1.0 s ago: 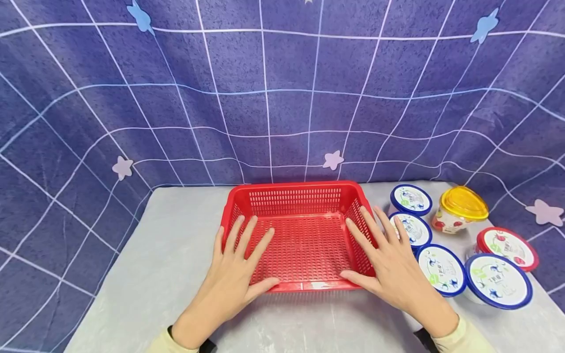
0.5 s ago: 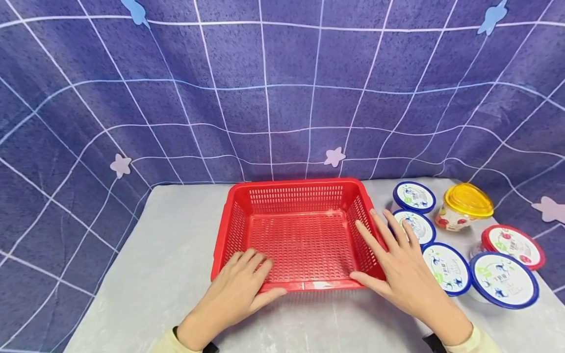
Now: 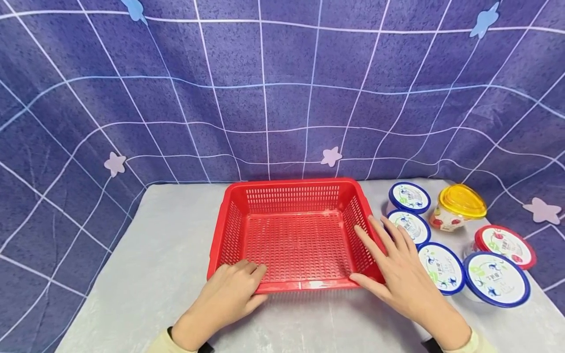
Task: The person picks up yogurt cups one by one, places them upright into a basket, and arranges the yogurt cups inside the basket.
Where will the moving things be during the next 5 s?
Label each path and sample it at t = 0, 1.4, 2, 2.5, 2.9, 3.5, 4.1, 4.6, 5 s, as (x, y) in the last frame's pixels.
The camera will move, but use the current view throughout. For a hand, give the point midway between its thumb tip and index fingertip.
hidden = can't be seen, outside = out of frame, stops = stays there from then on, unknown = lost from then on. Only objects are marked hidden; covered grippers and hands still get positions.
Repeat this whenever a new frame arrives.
yogurt cup with blue-rimmed lid: (438, 269) (428, 268) (425, 269) (427, 268) (426, 262) (427, 250) (423, 237) (405, 232) (391, 223)
right hand: (348, 252) (409, 258) (407, 260) (410, 257) (410, 250) (408, 237) (404, 227) (387, 224) (373, 220)

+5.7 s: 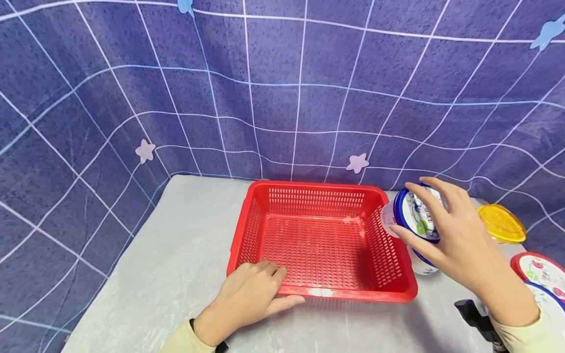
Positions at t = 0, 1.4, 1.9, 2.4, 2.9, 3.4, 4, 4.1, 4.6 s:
yogurt cup with blue-rimmed lid: (415, 216) (376, 200) (370, 204) (365, 206) (363, 208) (359, 212) (356, 214) (356, 216) (353, 219)
right hand: (391, 210) (358, 195) (352, 203) (349, 206) (348, 206) (342, 208) (339, 211) (338, 211) (338, 216)

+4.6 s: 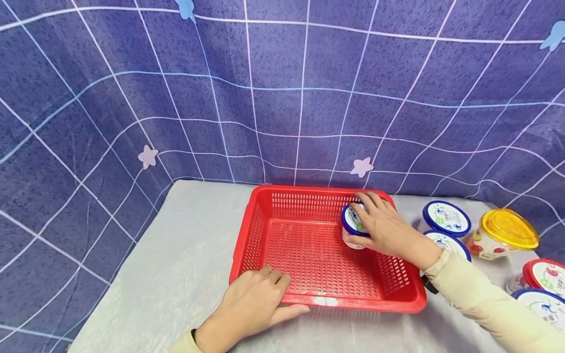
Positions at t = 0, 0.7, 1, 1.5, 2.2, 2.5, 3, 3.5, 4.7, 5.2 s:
right hand: (342, 221) (357, 225) (368, 226) (380, 227) (403, 230) (410, 231) (426, 236) (420, 234) (417, 247) (418, 247)

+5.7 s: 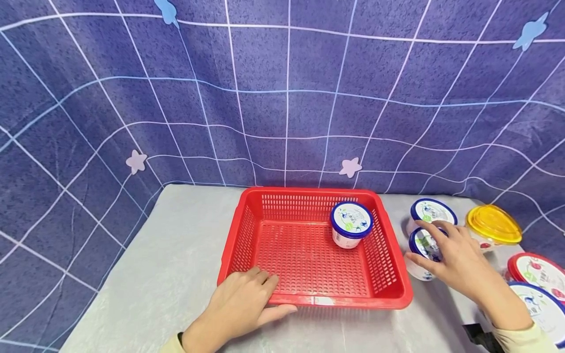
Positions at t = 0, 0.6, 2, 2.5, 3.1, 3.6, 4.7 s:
yogurt cup with blue-rimmed lid: (429, 253) (429, 253) (434, 240) (432, 232) (424, 230) (412, 235) (381, 249)
right hand: (405, 240) (407, 243) (416, 234) (411, 227) (404, 226) (392, 233) (359, 248)

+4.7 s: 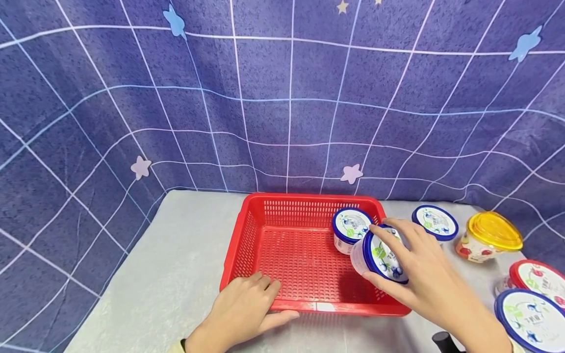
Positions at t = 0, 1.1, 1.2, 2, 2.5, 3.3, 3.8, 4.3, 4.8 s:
yogurt cup with blue-rimmed lid: (382, 255) (368, 263) (367, 263) (362, 269) stops
right hand: (360, 254) (344, 258) (343, 259) (337, 265) (334, 265) (338, 266) (362, 256) (384, 260) (395, 270)

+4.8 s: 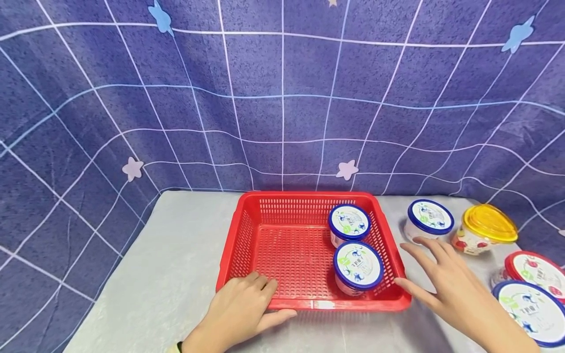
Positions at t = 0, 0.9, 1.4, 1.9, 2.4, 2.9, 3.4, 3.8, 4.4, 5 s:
yogurt cup with blue-rimmed lid: (529, 313) (529, 313) (529, 313) (529, 313) (527, 316) (522, 314) (497, 290) (479, 272) (455, 258) (438, 243)
right hand: (392, 265) (433, 277) (448, 281) (472, 285) (481, 290) (484, 288) (460, 272) (438, 255) (426, 245) (412, 231)

